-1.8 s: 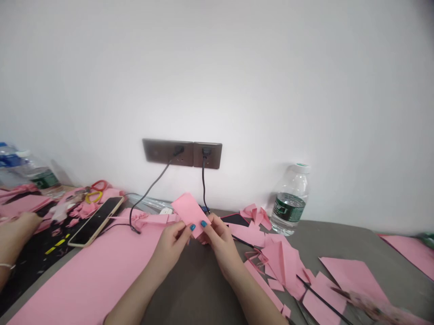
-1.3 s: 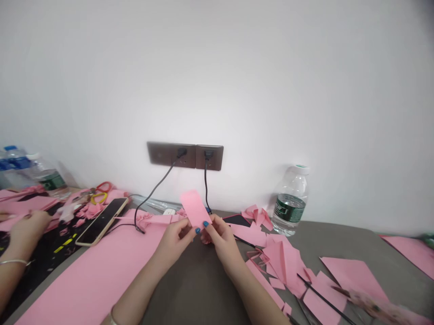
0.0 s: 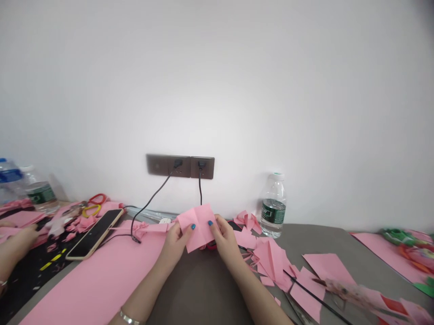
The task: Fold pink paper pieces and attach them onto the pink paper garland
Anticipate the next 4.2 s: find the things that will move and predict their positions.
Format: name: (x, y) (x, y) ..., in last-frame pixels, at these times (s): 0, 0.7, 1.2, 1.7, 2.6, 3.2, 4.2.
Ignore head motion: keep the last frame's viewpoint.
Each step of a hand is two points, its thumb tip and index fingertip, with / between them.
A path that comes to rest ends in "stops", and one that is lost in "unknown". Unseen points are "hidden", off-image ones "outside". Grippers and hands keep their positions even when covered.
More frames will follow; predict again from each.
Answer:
small pink paper square: (199, 227) (209, 229) (200, 238) (201, 241) (197, 245) stops
left hand: (195, 224)/(196, 222) (200, 235)/(205, 224) (197, 228)/(197, 238) (197, 229)/(201, 238) (192, 227)/(194, 239) (191, 226)/(197, 230) (190, 226)/(194, 228)
right hand: (209, 220)/(208, 226) (209, 218)/(209, 219) (200, 224)/(202, 229) (203, 222)/(205, 232) (198, 226)/(199, 233) (197, 228)/(199, 236) (198, 226)/(202, 236)

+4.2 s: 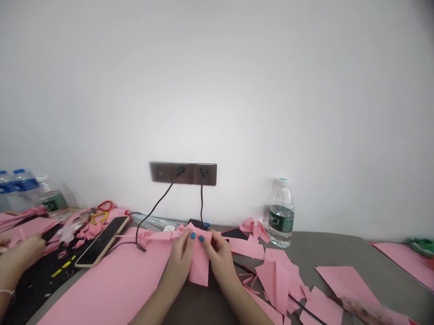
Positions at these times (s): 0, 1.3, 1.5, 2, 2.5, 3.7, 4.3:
small pink paper square: (199, 256) (210, 245) (208, 243) (204, 233) (203, 228) (199, 246) (200, 246)
left hand: (193, 234)/(198, 236) (200, 243)/(189, 257) (200, 242)/(196, 258) (201, 236)/(204, 242) (191, 229)/(191, 235) (194, 233)/(194, 235) (195, 234)/(196, 235)
right hand: (201, 235)/(205, 246) (218, 225)/(217, 227) (213, 228)/(209, 231) (207, 230)/(206, 236) (206, 230)/(204, 233) (198, 237)/(199, 246) (198, 237)/(202, 246)

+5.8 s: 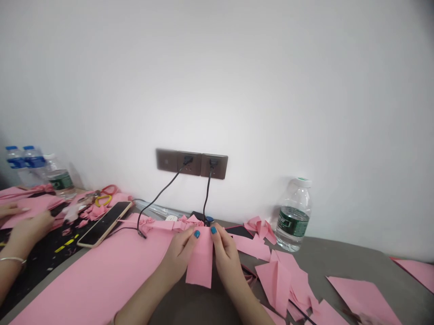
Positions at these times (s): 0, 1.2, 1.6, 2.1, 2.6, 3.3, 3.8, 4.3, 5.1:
small pink paper square: (201, 257) (194, 263) (186, 254) (182, 238) (204, 231) (202, 239) (206, 226) (201, 222) (206, 218)
left hand: (201, 230)/(208, 239) (199, 227)/(197, 236) (189, 219)/(184, 227) (174, 209)/(171, 217) (196, 224)/(195, 225) (197, 229)/(199, 225) (194, 229)/(197, 223) (188, 226)/(190, 221) (194, 231)/(193, 230)
right hand: (211, 227)/(210, 243) (199, 236)/(206, 249) (193, 243)/(200, 254) (203, 232)/(207, 245) (216, 221)/(215, 233) (208, 228)/(213, 238) (226, 220)/(225, 212) (225, 232)/(215, 225) (217, 223)/(219, 216)

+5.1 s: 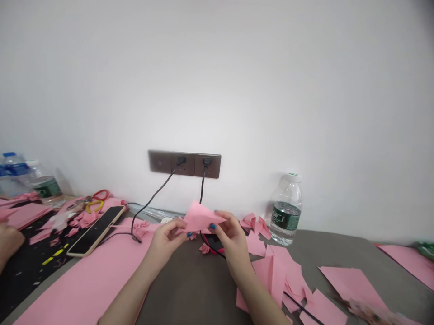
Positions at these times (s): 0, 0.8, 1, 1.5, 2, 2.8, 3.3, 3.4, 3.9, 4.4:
small pink paper square: (201, 218) (200, 223) (198, 230) (197, 221) (198, 222) (198, 222) (198, 229) (199, 229) (197, 225) (197, 225)
left hand: (190, 232)/(189, 232) (188, 241)/(196, 232) (192, 239)/(200, 239) (188, 235)/(191, 216) (191, 237)/(189, 219) (188, 235)/(197, 236) (192, 232)/(192, 220) (195, 234)/(195, 228) (197, 233)/(197, 222) (195, 233)/(195, 221)
right hand: (213, 223)/(214, 216) (210, 225)/(209, 228) (208, 226)/(206, 228) (207, 226)/(205, 229) (208, 225)/(206, 228) (207, 226)/(205, 231) (201, 230)/(200, 234) (201, 230)/(200, 233) (199, 231)/(198, 229) (197, 233)/(199, 226)

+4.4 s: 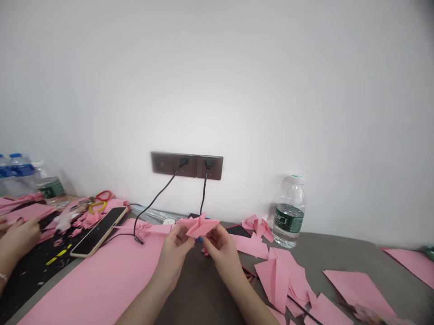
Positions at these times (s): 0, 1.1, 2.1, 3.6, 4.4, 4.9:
small pink paper square: (199, 227) (200, 226) (197, 232) (209, 260) (194, 227) (193, 240)
left hand: (198, 235)/(198, 222) (200, 233)/(200, 222) (201, 233)/(197, 242) (207, 248)/(194, 264) (195, 229)/(196, 238) (207, 241)/(208, 230)
right hand: (200, 235)/(201, 227) (200, 234)/(200, 227) (203, 231)/(205, 243) (212, 229)/(218, 246) (202, 231)/(205, 235) (207, 229)/(212, 230)

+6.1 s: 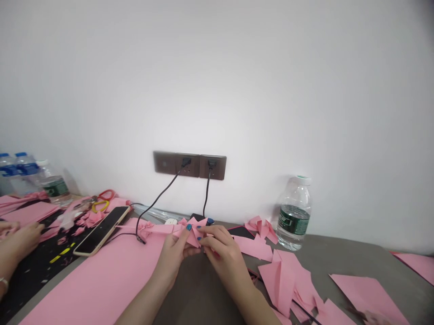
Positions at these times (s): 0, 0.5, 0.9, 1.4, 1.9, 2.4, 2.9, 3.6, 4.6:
small pink paper square: (193, 230) (192, 232) (198, 236) (201, 232) (201, 233) (203, 237) (206, 241) (203, 228) (204, 236)
left hand: (193, 225)/(200, 234) (194, 226)/(199, 234) (198, 229)/(205, 232) (209, 241)/(208, 250) (209, 239)/(207, 261) (209, 246)/(197, 265) (210, 249)/(202, 270) (204, 235)/(203, 240) (203, 235)/(204, 234)
right hand: (205, 240)/(195, 246) (213, 234)/(210, 248) (204, 235)/(208, 248) (209, 231)/(212, 244) (211, 229)/(211, 245) (205, 235)/(207, 245) (210, 232)/(215, 244) (205, 233)/(205, 232) (215, 232)/(212, 232)

